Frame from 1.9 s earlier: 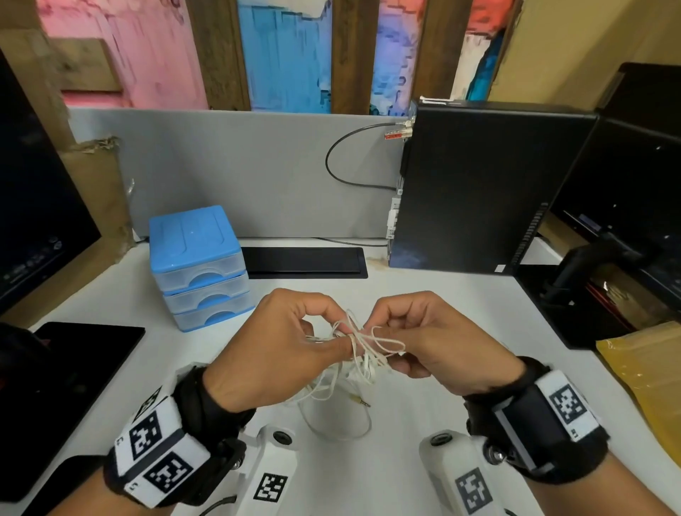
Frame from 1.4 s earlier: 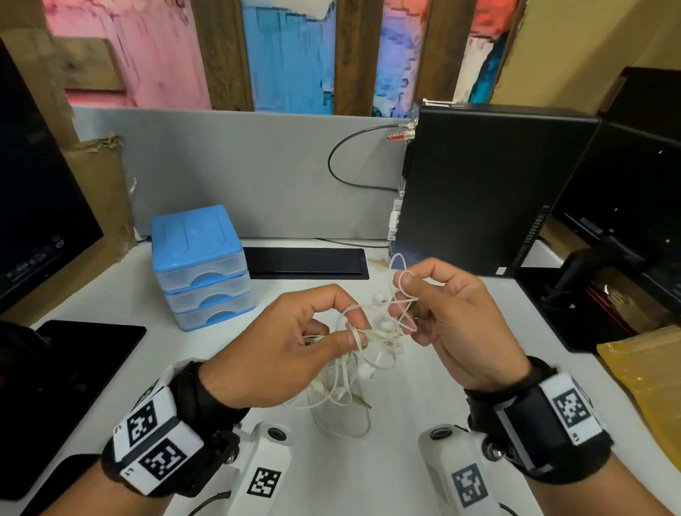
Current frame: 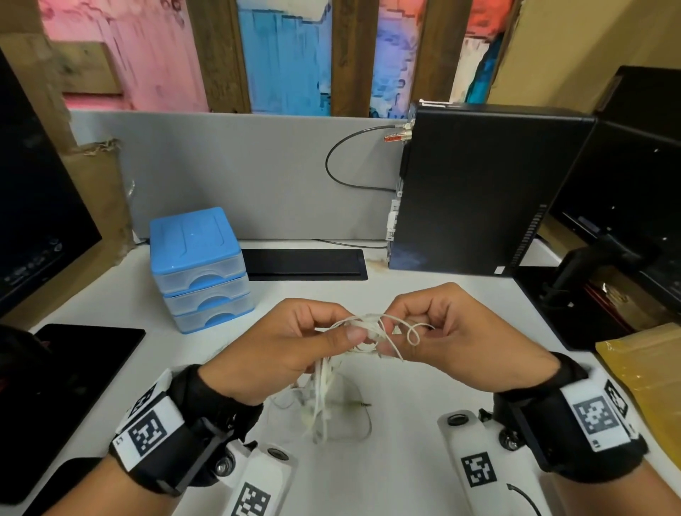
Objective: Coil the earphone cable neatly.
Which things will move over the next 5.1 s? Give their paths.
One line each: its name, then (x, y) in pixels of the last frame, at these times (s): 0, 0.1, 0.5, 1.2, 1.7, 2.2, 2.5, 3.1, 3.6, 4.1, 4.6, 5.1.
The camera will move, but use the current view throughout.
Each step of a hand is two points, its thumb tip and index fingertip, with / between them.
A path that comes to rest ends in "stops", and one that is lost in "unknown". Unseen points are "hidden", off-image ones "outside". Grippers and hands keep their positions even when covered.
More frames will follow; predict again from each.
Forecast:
white earphones with thin cable: (375, 335) (374, 325) (364, 318) (382, 319) (338, 317) (332, 362) (343, 320) (342, 338) (366, 298) (448, 248) (425, 313) (439, 288)
cream earphones with flat cable: (321, 392) (317, 386) (312, 384) (324, 399) (285, 364) (271, 354) (291, 359) (305, 367) (316, 384) (316, 380) (270, 323) (240, 297)
left hand: (357, 330)/(371, 343) (362, 319)/(369, 331) (341, 315)/(354, 319) (360, 332)/(370, 336) (313, 320)/(329, 303) (302, 286)/(328, 283) (325, 332)/(333, 277) (332, 288)/(318, 316) (328, 289)/(322, 307) (327, 290)/(319, 307) (261, 254)/(251, 275) (219, 234)/(215, 255)
right hand: (373, 340)/(375, 346) (379, 334)/(376, 342) (380, 332)/(369, 329) (390, 282)/(399, 308) (445, 248)/(430, 238) (327, 356)/(308, 314) (349, 317)/(351, 330) (344, 322)/(345, 342) (393, 279)/(390, 291) (523, 211)/(511, 221) (442, 335)/(435, 309) (535, 298)/(540, 308)

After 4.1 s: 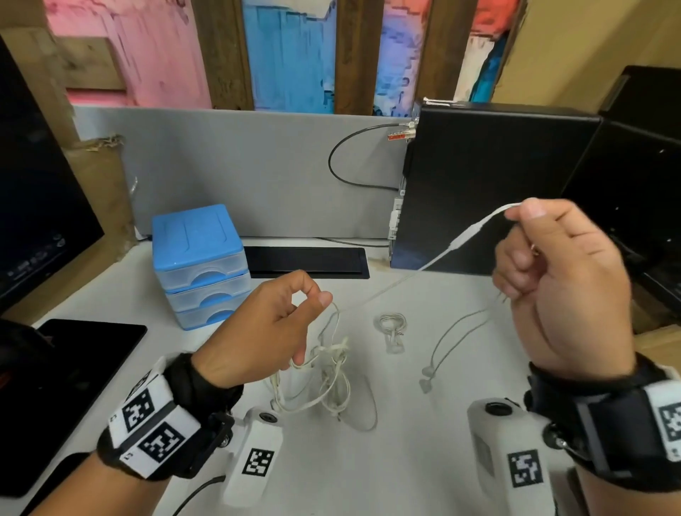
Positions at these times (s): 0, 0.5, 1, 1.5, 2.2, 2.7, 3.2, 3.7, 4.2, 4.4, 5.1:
white earphones with thin cable: (452, 247) (428, 312) (442, 287) (352, 350) (383, 346) (453, 263) (431, 288) (446, 262) (430, 367) (430, 265) (339, 325)
cream earphones with flat cable: (319, 378) (273, 320) (244, 294) (327, 362) (311, 343) (286, 323) (254, 333) (245, 310) stops
left hand: (330, 288)/(322, 305) (264, 251)/(254, 272) (223, 231)/(217, 252) (335, 283)/(326, 294) (301, 271)/(291, 283) (275, 268)/(261, 283) (256, 280)/(246, 286) (367, 314)/(370, 342) (356, 306)/(359, 341) (350, 298)/(354, 331) (334, 293)/(350, 292)
right hand: (528, 211)/(516, 221) (445, 334)/(438, 308) (537, 298)/(543, 309) (345, 316)/(336, 275) (371, 320)/(367, 326) (485, 235)/(491, 239) (480, 238)/(483, 249) (493, 242)/(490, 254) (399, 296)/(397, 307) (450, 255)/(447, 266) (349, 336)/(335, 344)

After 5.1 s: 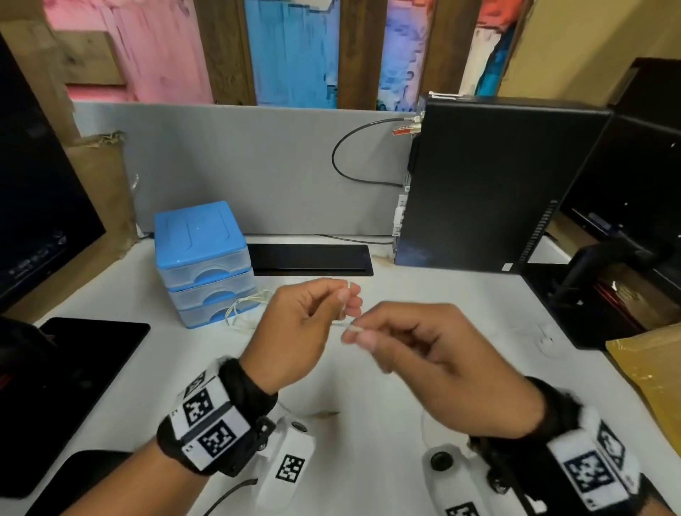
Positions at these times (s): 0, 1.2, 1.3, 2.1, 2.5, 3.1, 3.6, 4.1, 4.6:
white earphones with thin cable: (347, 323) (336, 312) (349, 315) (374, 300) (310, 281) (311, 275) (316, 264) (394, 303) (323, 256)
left hand: (341, 290)/(357, 289) (333, 268)/(354, 271) (345, 282)/(365, 281) (356, 296)/(370, 309) (306, 244)/(326, 248) (314, 245)/(340, 259) (299, 233)/(342, 244) (383, 296)/(403, 317) (335, 257)/(343, 244)
right hand: (359, 335)/(344, 343) (335, 372)/(349, 399) (348, 371)/(347, 394) (402, 290)/(390, 312) (330, 372)/(320, 390) (315, 389)/(316, 412) (361, 319)/(345, 332) (419, 275)/(410, 284) (334, 361)/(313, 361)

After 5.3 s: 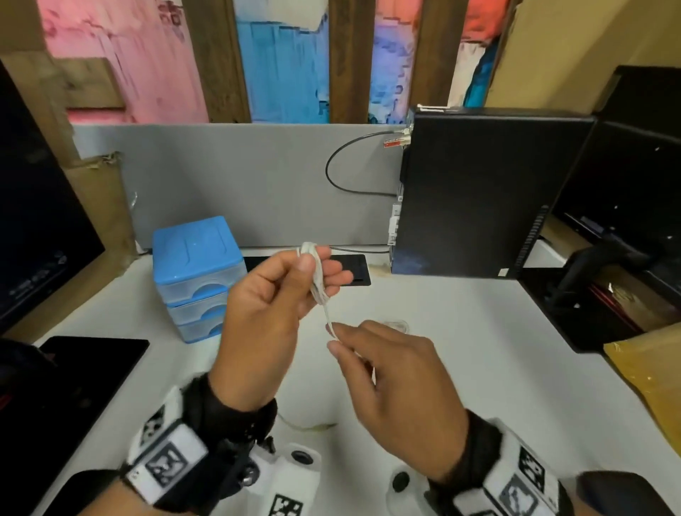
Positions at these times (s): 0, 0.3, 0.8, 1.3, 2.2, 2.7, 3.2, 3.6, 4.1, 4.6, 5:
white earphones with thin cable: (316, 277) (363, 334) (323, 338) (322, 332) (370, 352) (374, 363) (370, 348) (366, 343) (374, 340) (373, 343) (379, 338)
left hand: (312, 255)/(329, 258) (351, 299)/(373, 331) (307, 290)/(315, 328) (311, 289)/(324, 336) (354, 345)/(365, 332) (377, 370)/(384, 333) (369, 360)/(373, 345) (363, 355)/(367, 344) (366, 359)/(365, 338) (366, 355)/(376, 330) (376, 362)/(382, 338)
right hand: (336, 345)/(326, 341) (358, 344)/(356, 341) (340, 338)/(339, 321) (336, 340)/(330, 336) (371, 346)/(372, 348) (370, 352)/(374, 363) (367, 343)/(370, 348) (366, 338)/(362, 330) (371, 339)/(357, 330) (369, 352)/(361, 345) (376, 333)/(368, 334)

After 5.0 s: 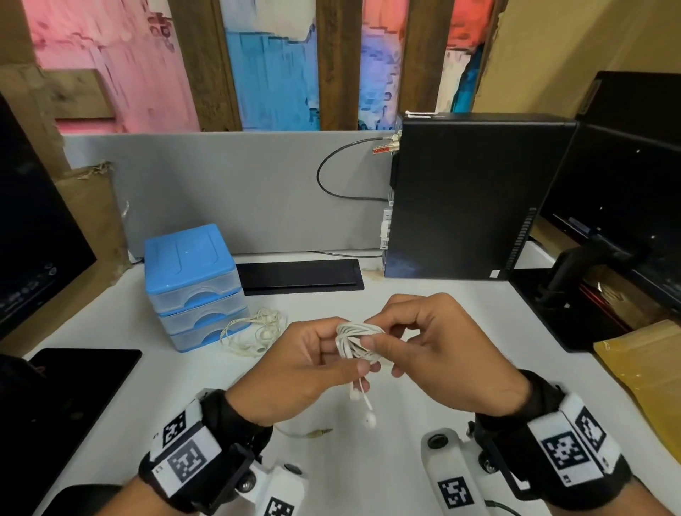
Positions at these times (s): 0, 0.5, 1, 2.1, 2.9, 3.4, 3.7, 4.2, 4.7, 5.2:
white earphones with thin cable: (359, 344) (376, 324) (433, 372) (410, 344) stops
cream earphones with flat cable: (253, 332) (253, 332) (253, 332) (258, 330) (336, 378) (325, 352) (317, 378) (317, 372) (341, 371) (338, 374)
left hand: (366, 367)/(372, 343) (374, 358)/(376, 337) (353, 373)/(352, 359) (288, 368)/(266, 372) (352, 360)/(328, 364) (340, 338)/(336, 335) (343, 336)/(320, 327) (336, 327)/(329, 337) (322, 312)/(333, 330) (328, 309)/(341, 325)
right hand: (366, 338)/(357, 340) (389, 316)/(408, 313) (428, 364)/(427, 354) (332, 353)/(340, 348) (351, 341)/(347, 333) (381, 309)/(376, 307) (344, 329)/(353, 305) (334, 335)/(341, 314) (369, 305)/(375, 302) (337, 328)/(343, 316)

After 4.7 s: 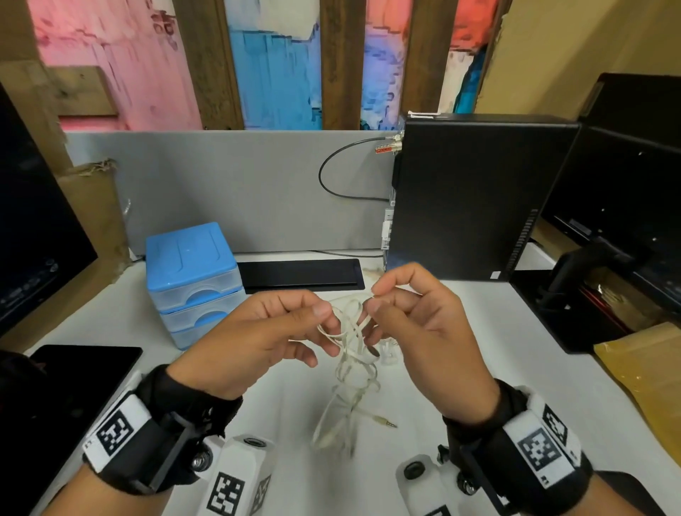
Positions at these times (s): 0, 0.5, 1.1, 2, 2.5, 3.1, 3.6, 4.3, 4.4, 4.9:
cream earphones with flat cable: (351, 367) (350, 368) (335, 346) (345, 362) (352, 373) (346, 346) (369, 341) (402, 305) (363, 338) (364, 358)
left hand: (325, 310)/(335, 329) (331, 308)/(343, 323) (320, 280)/(322, 305) (335, 297)/(360, 317) (356, 336)/(345, 313) (299, 295)/(306, 297) (251, 230)/(270, 257) (319, 313)/(304, 298) (363, 365)/(349, 340) (375, 379)/(391, 379)
right hand: (371, 304)/(377, 302) (340, 327)/(345, 315) (347, 330)/(346, 314) (352, 313)/(349, 278) (363, 315)/(377, 325) (388, 281)/(395, 306) (459, 223)/(433, 283) (421, 215)/(403, 279) (389, 228)/(369, 291) (325, 289)/(340, 281)

